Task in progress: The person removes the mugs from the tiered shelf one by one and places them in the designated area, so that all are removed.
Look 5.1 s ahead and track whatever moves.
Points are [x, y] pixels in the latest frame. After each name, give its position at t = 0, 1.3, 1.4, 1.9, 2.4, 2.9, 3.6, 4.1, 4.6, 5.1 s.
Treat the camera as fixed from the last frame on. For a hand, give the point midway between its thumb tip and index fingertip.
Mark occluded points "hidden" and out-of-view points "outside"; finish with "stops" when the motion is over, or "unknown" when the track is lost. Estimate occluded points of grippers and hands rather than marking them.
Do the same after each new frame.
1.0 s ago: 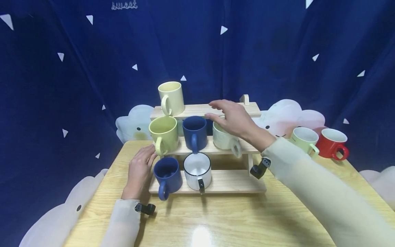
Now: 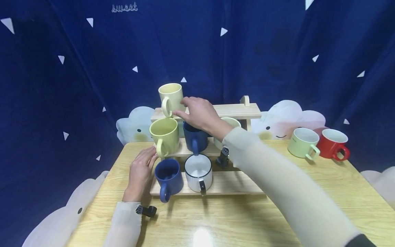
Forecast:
pale yellow mug: [172, 100] [172, 98] [173, 98] [175, 98] [176, 98] [177, 98] [178, 99] [183, 99] [185, 100] [191, 100]
right hand: [179, 108] [170, 107] [172, 107] [182, 105] [191, 100] [191, 98] [191, 99] [197, 99] [198, 100] [205, 99]

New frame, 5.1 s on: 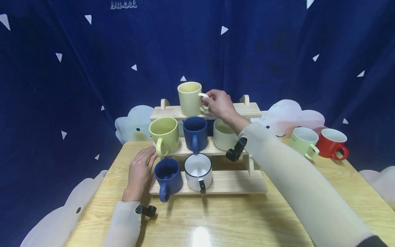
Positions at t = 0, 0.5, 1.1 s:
pale yellow mug: [191, 99] [204, 94] [224, 88]
right hand: [205, 99] [219, 93] [241, 89]

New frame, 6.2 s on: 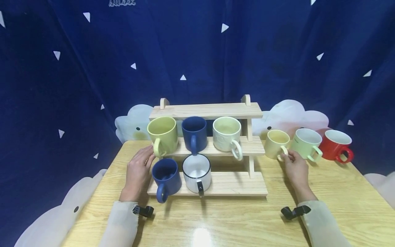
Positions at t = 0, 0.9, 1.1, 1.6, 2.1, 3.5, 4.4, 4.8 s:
right hand: [286, 151] [281, 142] [273, 142] [259, 148] [246, 153] [248, 145] [248, 146] [251, 150]

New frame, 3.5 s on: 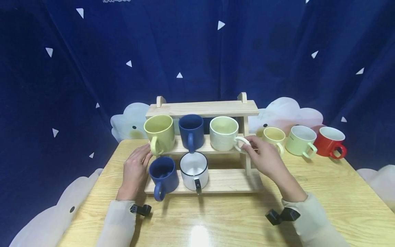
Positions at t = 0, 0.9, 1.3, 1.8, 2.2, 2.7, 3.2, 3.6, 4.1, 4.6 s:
wide pale green embossed mug: [224, 133] [225, 134] [227, 137] [229, 138] [234, 140] [248, 141] [260, 145] [275, 147] [294, 150] [313, 156]
right hand: [244, 143] [245, 144] [247, 148] [248, 150] [255, 152] [269, 156] [283, 162] [300, 166] [318, 172] [334, 175]

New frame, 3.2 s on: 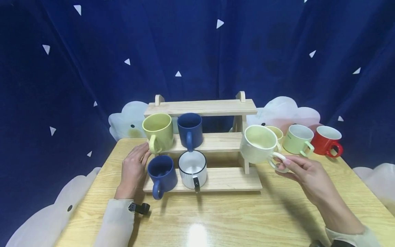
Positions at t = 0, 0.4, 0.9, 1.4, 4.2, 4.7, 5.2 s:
wide pale green embossed mug: [258, 143] [273, 145] [292, 149] [310, 154] hidden [353, 166] [352, 166]
right hand: [281, 160] [298, 165] [315, 170] [331, 174] unknown

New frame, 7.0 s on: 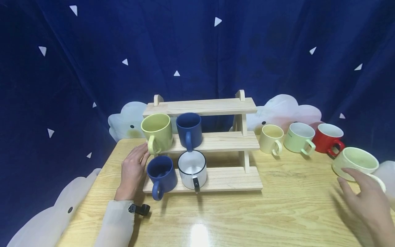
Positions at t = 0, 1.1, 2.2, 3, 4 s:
right hand: [343, 173] [279, 164] [224, 154] [199, 143] [197, 140]

